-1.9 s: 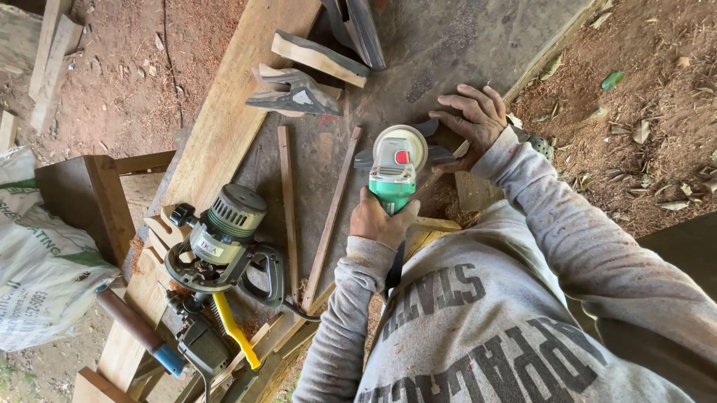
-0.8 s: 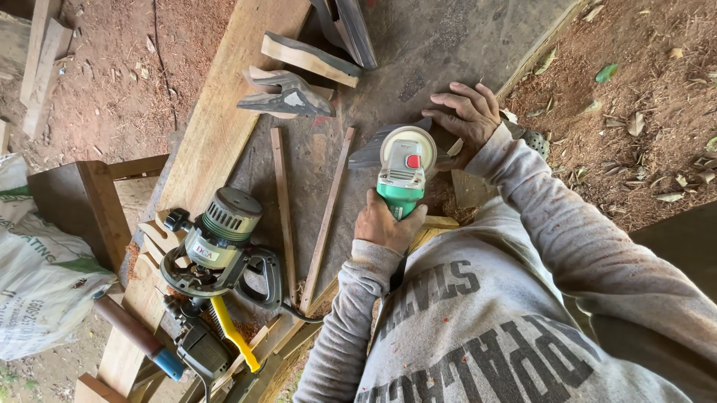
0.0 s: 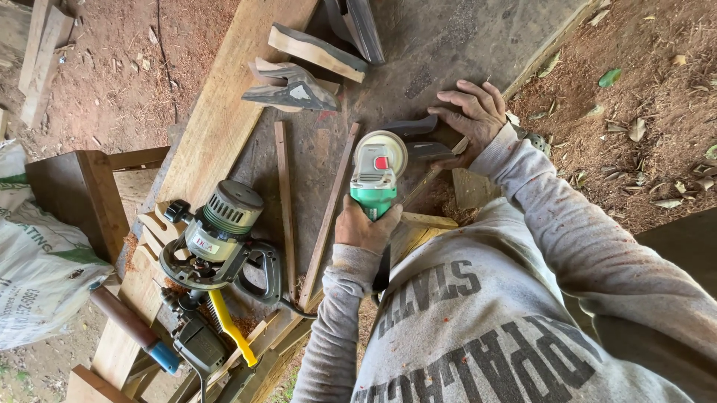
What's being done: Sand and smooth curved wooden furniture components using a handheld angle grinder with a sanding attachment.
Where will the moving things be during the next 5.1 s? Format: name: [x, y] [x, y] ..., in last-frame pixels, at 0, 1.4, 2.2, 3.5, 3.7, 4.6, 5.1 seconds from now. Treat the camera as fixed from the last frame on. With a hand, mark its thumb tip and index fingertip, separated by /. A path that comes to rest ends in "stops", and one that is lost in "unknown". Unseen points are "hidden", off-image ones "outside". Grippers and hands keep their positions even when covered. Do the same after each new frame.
green angle grinder with sanding disc: [373, 190] [331, 253] [345, 217] [394, 172] [395, 163] [405, 174] [397, 180]
curved slotted wooden piece: [421, 140] [403, 143] [395, 147] [428, 148] [430, 151] [370, 159] [421, 129]
left hand: [403, 209]/[368, 205] [360, 256]/[342, 257] [381, 229]/[358, 229] [420, 190]/[385, 188] [423, 182]/[388, 179] [427, 194]/[394, 189] [421, 201]/[388, 197]
right hand: [427, 169]/[430, 110] [429, 159]/[427, 111] [412, 164]/[419, 105] [422, 170]/[425, 108] [422, 170]/[425, 108] [422, 169]/[425, 107] [423, 164]/[424, 105]

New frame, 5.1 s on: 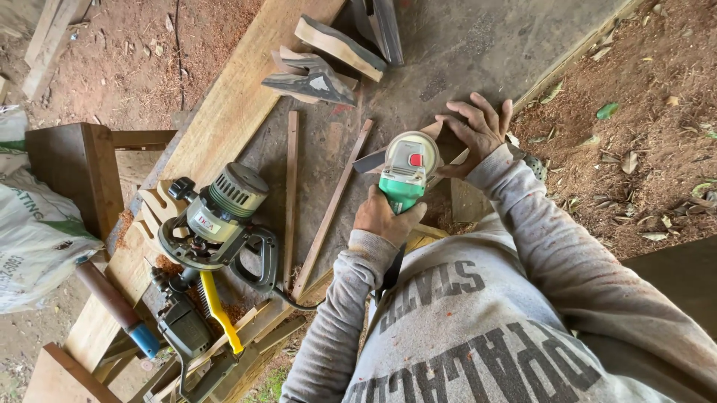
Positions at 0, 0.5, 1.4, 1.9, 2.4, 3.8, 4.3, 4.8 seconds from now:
green angle grinder with sanding disc: [402, 185] [373, 194] [390, 173] [411, 162] [401, 184] [320, 235] [332, 216] [372, 193]
curved slotted wooden piece: [431, 140] [419, 152] [427, 150] [373, 161] hidden [408, 155] [427, 143] [442, 146]
left hand: [424, 208]/[391, 201] [405, 213]/[371, 211] [417, 194]/[384, 190] [436, 182]/[402, 175] [424, 206]/[390, 200] [351, 240]/[335, 236] [365, 229]/[349, 219] [397, 212]/[380, 194]
right hand: [428, 173]/[437, 117] [427, 172]/[440, 116] [428, 175]/[437, 119] [426, 177]/[439, 119] [432, 171]/[440, 113] [437, 177]/[400, 134] [435, 164]/[437, 131] [414, 166]/[427, 146]

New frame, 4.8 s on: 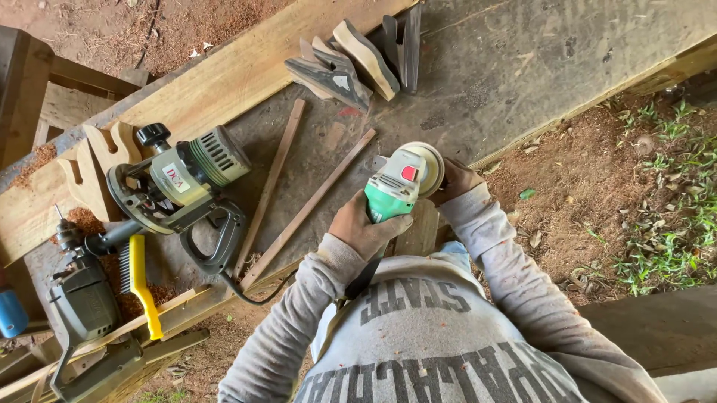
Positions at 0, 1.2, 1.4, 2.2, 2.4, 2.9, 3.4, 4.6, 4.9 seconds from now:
green angle grinder with sanding disc: [390, 198] [417, 192] [428, 199] [423, 187] [422, 194] [425, 198] [416, 194] [416, 185] [412, 190]
curved slotted wooden piece: [444, 177] [463, 179] [461, 186] [445, 170] [446, 173] [446, 174] [436, 172] stops
left hand: [417, 221]/[392, 203] [449, 220]/[426, 199] [460, 219]/[430, 203] [454, 208]/[421, 203] [449, 213]/[425, 207] [454, 216]/[428, 209] [447, 217]/[419, 207] [447, 209]/[407, 193] [442, 210]/[403, 194]
right hand: [414, 187]/[429, 173] [445, 180]/[457, 155] [448, 183]/[454, 162] [439, 180]/[446, 158] [438, 180]/[444, 158] [435, 180]/[440, 156] [431, 181]/[437, 157] [424, 181]/[436, 162] [425, 179]/[436, 161]

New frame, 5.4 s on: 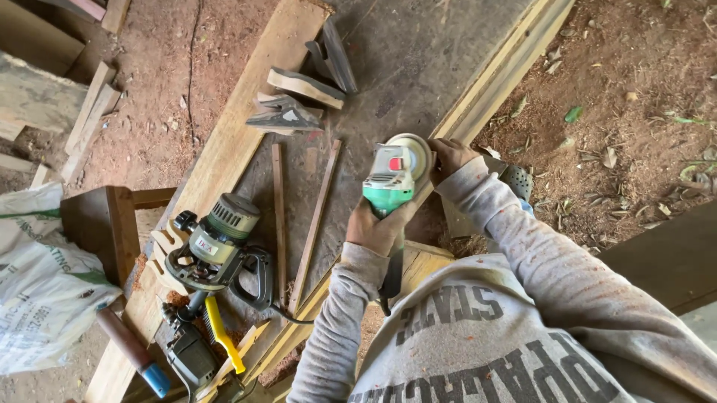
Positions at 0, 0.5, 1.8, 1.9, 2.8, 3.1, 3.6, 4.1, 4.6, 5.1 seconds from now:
green angle grinder with sanding disc: [388, 193] [386, 191] [375, 185] [374, 185] [371, 182] [392, 186] [373, 178] [394, 182] [393, 184] [370, 182]
curved slotted wooden piece: [432, 159] [425, 157] [429, 153] [428, 156] [426, 156] [440, 157] [428, 158] [441, 157] [448, 160] [439, 158]
left hand: [426, 207]/[401, 201] [411, 205]/[378, 205] [410, 198]/[390, 196] [408, 195]/[389, 196] [403, 192]/[375, 196] [420, 198]/[389, 200] [408, 188]/[390, 191] [421, 195]/[390, 198] [417, 197]/[389, 196] [391, 195]/[365, 199]
right hand: [424, 169]/[422, 147] [424, 171]/[422, 146] [427, 168]/[428, 144] [426, 170]/[427, 145] [428, 169]/[429, 144] [433, 170]/[431, 144] [427, 168]/[429, 146] [429, 171]/[429, 144] [435, 171]/[436, 144] [438, 170]/[444, 149]

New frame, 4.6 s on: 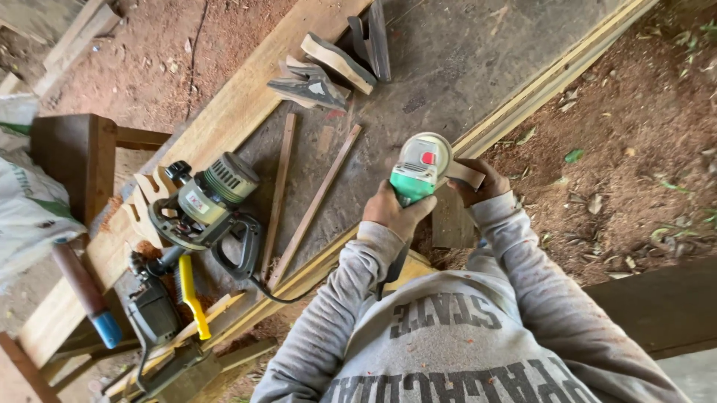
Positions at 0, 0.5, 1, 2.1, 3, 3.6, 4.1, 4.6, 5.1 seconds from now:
green angle grinder with sanding disc: [412, 182] [387, 175] [397, 178] [383, 173] [379, 185] [382, 183] [400, 192] [406, 192] [391, 182]
curved slotted wooden piece: [462, 172] [453, 169] [460, 175] [456, 173] [458, 183] [463, 187] [468, 185] [466, 185] [460, 183]
left hand: [436, 200]/[403, 193] [406, 193]/[376, 191] [424, 193]/[397, 190] [405, 188]/[375, 187] [403, 198]/[388, 202] [405, 194]/[392, 200] [421, 207]/[388, 202] [426, 206]/[392, 199] [418, 194]/[386, 191]
right hand: [446, 180]/[455, 155] [448, 180]/[460, 162] [445, 181]/[458, 162] [447, 181]/[460, 164] [451, 190]/[466, 175] [457, 198]/[478, 181] [461, 211]/[477, 175] [457, 187]/[469, 172] [458, 190]/[469, 171]

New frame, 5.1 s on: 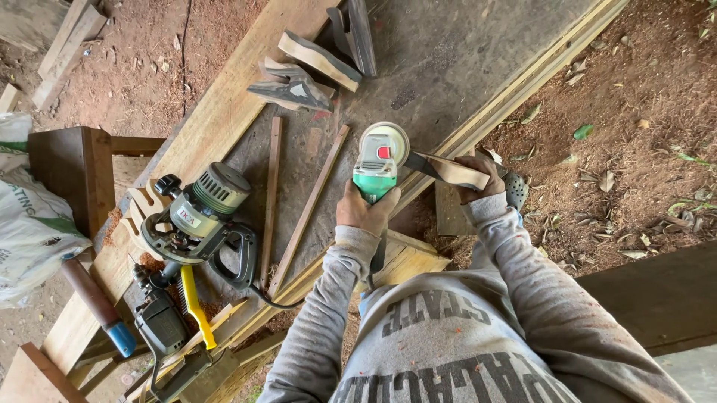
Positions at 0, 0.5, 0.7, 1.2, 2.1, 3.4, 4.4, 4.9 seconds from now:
green angle grinder with sanding disc: [375, 179] [376, 180] [370, 180] [382, 188] [360, 184] [322, 250] [381, 185] [382, 176]
curved slotted wooden piece: [448, 170] [452, 172] [451, 172] [457, 171] [453, 169] [409, 167] [435, 176] [433, 176]
left hand: [403, 190]/[371, 188] [409, 193]/[381, 192] [394, 186]/[379, 190] [413, 200]/[384, 199] [388, 194]/[375, 197] [350, 256]/[336, 255] [411, 212]/[380, 193] [412, 207]/[383, 190]
right hand: [447, 177]/[457, 158] [453, 200]/[460, 160] [455, 196]/[464, 165] [458, 200]/[466, 163] [451, 180]/[459, 166] [398, 180]/[419, 157] [410, 180]/[428, 165] [408, 181]/[432, 164]

